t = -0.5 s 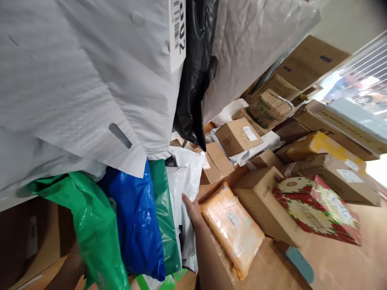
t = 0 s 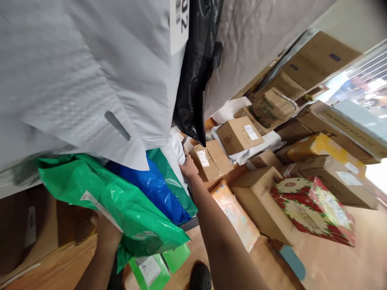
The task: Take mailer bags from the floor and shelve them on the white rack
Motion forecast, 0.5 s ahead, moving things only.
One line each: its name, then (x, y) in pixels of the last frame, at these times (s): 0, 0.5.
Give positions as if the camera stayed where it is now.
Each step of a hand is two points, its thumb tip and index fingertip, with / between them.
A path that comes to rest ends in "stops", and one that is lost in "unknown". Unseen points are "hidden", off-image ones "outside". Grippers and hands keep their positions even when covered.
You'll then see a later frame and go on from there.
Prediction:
blue plastic mailer bag: (148, 203) (168, 185)
bright green mailer bag: (96, 209) (104, 198)
dark green mailer bag: (168, 203) (179, 190)
white plastic mailer bag: (175, 157) (189, 175)
right hand: (176, 161)/(183, 154) (122, 208)/(121, 180)

